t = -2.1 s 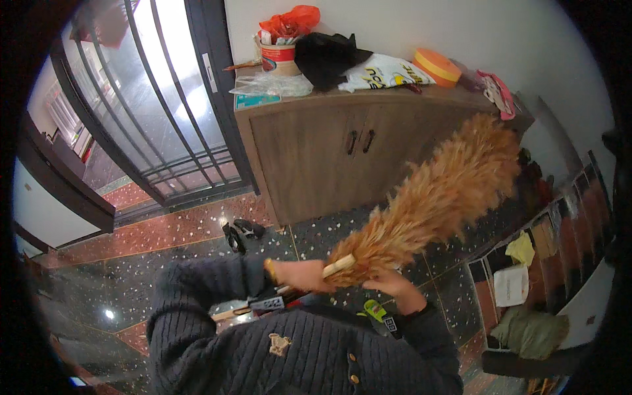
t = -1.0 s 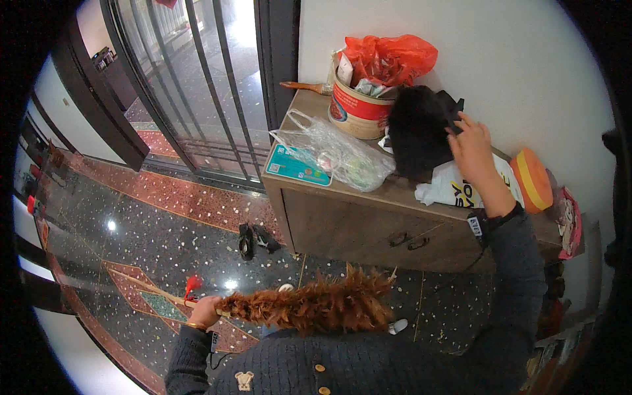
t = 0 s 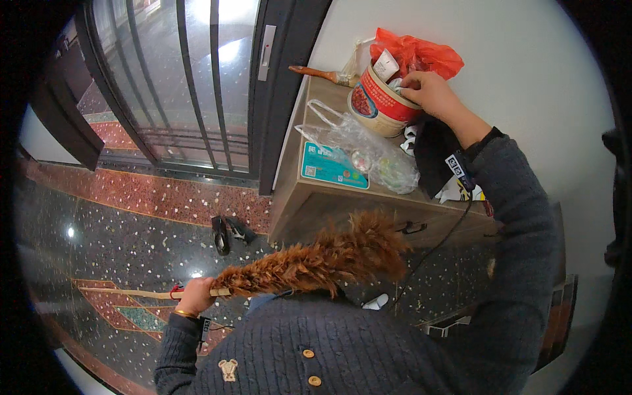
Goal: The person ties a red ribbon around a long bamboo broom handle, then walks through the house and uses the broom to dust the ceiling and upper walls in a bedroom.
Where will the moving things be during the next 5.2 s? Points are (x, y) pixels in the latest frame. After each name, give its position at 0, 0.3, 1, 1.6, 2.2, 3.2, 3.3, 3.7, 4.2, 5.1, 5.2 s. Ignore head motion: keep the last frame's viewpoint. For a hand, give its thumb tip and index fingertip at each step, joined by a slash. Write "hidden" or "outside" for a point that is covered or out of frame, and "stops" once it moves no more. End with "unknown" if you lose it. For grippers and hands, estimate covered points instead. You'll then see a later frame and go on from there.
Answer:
feather duster on a long bamboo pole: (301, 266) (301, 264) (298, 263) (298, 269) (299, 283) (289, 288) (291, 283) (310, 271) (289, 316) (208, 324) (190, 316)
pale green cloth bundle: (396, 86) (414, 75) (407, 79) (395, 78) (395, 78) (395, 78) (395, 78) (395, 78) hidden hidden hidden
left hand: (215, 294)/(212, 287) (214, 291)/(211, 286) (214, 291)/(211, 287) (220, 296)/(219, 291) (232, 304)/(231, 296) (226, 304)/(226, 298) (229, 300)/(229, 295) (247, 302)/(250, 298) (239, 327)/(241, 323) (170, 327)/(170, 322) (155, 319)/(158, 314)
right hand: (405, 90)/(405, 88) (437, 65)/(435, 66) (421, 82)/(420, 79) (425, 99)/(404, 84) (426, 100)/(401, 82) (445, 107)/(419, 90) (474, 122)/(451, 99) (379, 269)/(366, 259) (332, 322)/(322, 301) (252, 332)/(246, 313) (230, 323)/(223, 305)

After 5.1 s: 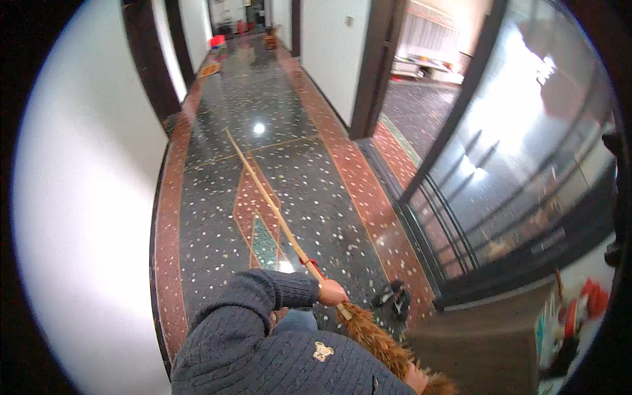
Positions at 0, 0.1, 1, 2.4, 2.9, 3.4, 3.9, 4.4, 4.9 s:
feather duster on a long bamboo pole: (375, 339) (374, 321) (405, 81) (439, 97) (456, 96) (478, 101) (504, 116) (526, 137) (542, 154)
left hand: (335, 303)/(340, 301) (335, 286)/(340, 287) (343, 84)/(348, 78) (422, 101)/(417, 103) (448, 103)/(445, 104) (471, 107)/(469, 106) (496, 119)/(495, 118) (516, 133)/(514, 133) (533, 147)/(532, 147)
right hand: (396, 373)/(412, 360) (399, 355)/(413, 343) (440, 176)/(444, 167) (466, 114)/(467, 115) (485, 108)/(486, 110) (504, 108)/(505, 110) (524, 126)/(524, 129) (542, 141)/(542, 143) (556, 155)/(557, 157)

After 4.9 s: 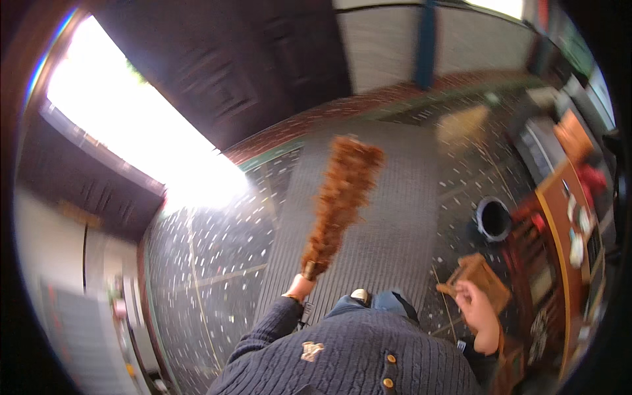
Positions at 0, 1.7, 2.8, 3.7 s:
feather duster on a long bamboo pole: (336, 207) (472, 39) (529, 47) (559, 61)
left hand: (315, 276)/(313, 277) (466, 51)/(464, 51) (523, 50)/(523, 51) (554, 62)/(553, 61)
right hand: (459, 299)/(459, 286) (517, 94)/(516, 96) (548, 83)/(546, 84) (570, 106)/(570, 107)

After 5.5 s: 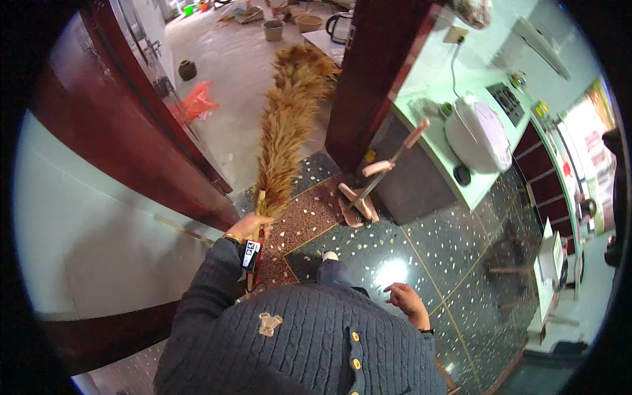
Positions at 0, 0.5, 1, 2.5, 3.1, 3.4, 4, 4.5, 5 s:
feather duster on a long bamboo pole: (283, 138) (275, 64) (253, 54) (220, 49) (245, 27) (252, 11) (241, 4) (242, 3) (246, 4)
red ribbon: hidden hidden hidden (369, 43) outside (278, 9) (247, 21) (254, 30) (251, 30)
left hand: (272, 221)/(268, 227) (265, 124)/(262, 132) (249, 95)/(249, 96) (237, 74)/(236, 77) (248, 49)/(247, 50) (251, 26)/(251, 29) (240, 18)/(241, 20) (242, 22)/(241, 24) (243, 27)/(240, 30)
right hand: (390, 290)/(384, 293) (354, 156)/(345, 159) (326, 96)/(320, 100) (373, 39)/(372, 39) outside (281, 6)/(278, 3) (253, 19)/(252, 17) (272, 25)/(268, 22) (255, 25)/(254, 30)

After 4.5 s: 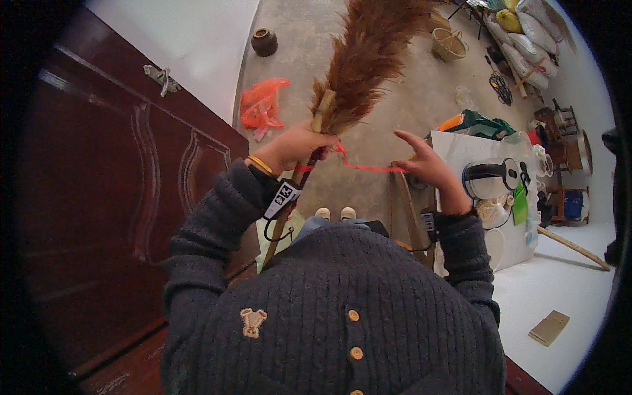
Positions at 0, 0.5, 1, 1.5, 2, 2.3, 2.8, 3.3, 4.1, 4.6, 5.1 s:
feather duster on a long bamboo pole: (360, 64) (372, 62) (382, 64) (382, 67) (398, 70) (405, 68) (386, 74) (389, 79) (379, 86) (381, 83) (355, 110)
red ribbon: (357, 166) (352, 153) (341, 181) (354, 153) (326, 140) (328, 144) (338, 151) (316, 156) (339, 168) (321, 140) (294, 190)
left hand: (338, 140)/(334, 141) (337, 149)/(331, 135) (350, 152)/(337, 127) (345, 150)/(340, 136) (356, 141)/(354, 159) (352, 136)/(363, 168) (352, 158)/(348, 150) (345, 149)/(348, 154) (332, 138)/(349, 164) (330, 160)/(324, 153) (308, 194)/(304, 183)
right hand: (400, 158)/(396, 135) (367, 141)/(361, 145) (341, 141)/(337, 137) (366, 162)/(372, 167) (356, 173)/(359, 181) (348, 124)/(324, 133) (357, 162)/(356, 167) (323, 170)/(325, 182) (334, 152)/(332, 146) (341, 178)/(346, 182) (315, 220)/(318, 216)

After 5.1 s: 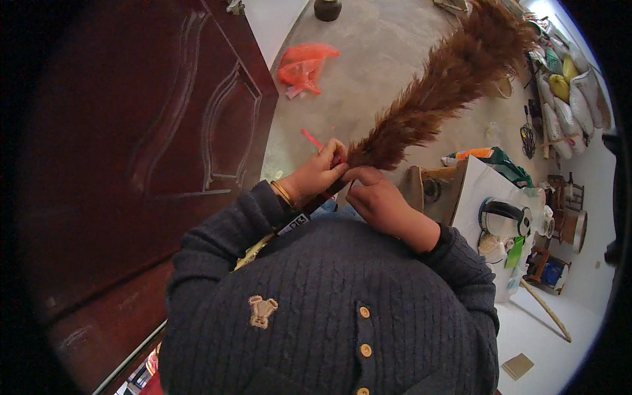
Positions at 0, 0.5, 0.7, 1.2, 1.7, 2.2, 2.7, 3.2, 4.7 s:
feather duster on a long bamboo pole: (425, 104) (423, 192) (424, 234) (384, 314) (324, 377) outside outside outside outside
red ribbon: (334, 158) (321, 230) (338, 265) (303, 316) (271, 360) (259, 381) outside outside (244, 389)
left hand: (345, 167)/(345, 155) (339, 245)/(342, 246) (328, 279)/(335, 283) (295, 339)/(300, 344) (266, 356)/(269, 354) (255, 377)/(254, 376) outside outside (244, 380)/(246, 381)
right hand: (351, 197)/(354, 194) (344, 247)/(343, 248) (337, 280)/(344, 273) (302, 317)/(309, 316) (269, 363)/(274, 363) (259, 385)/(263, 384) outside outside outside

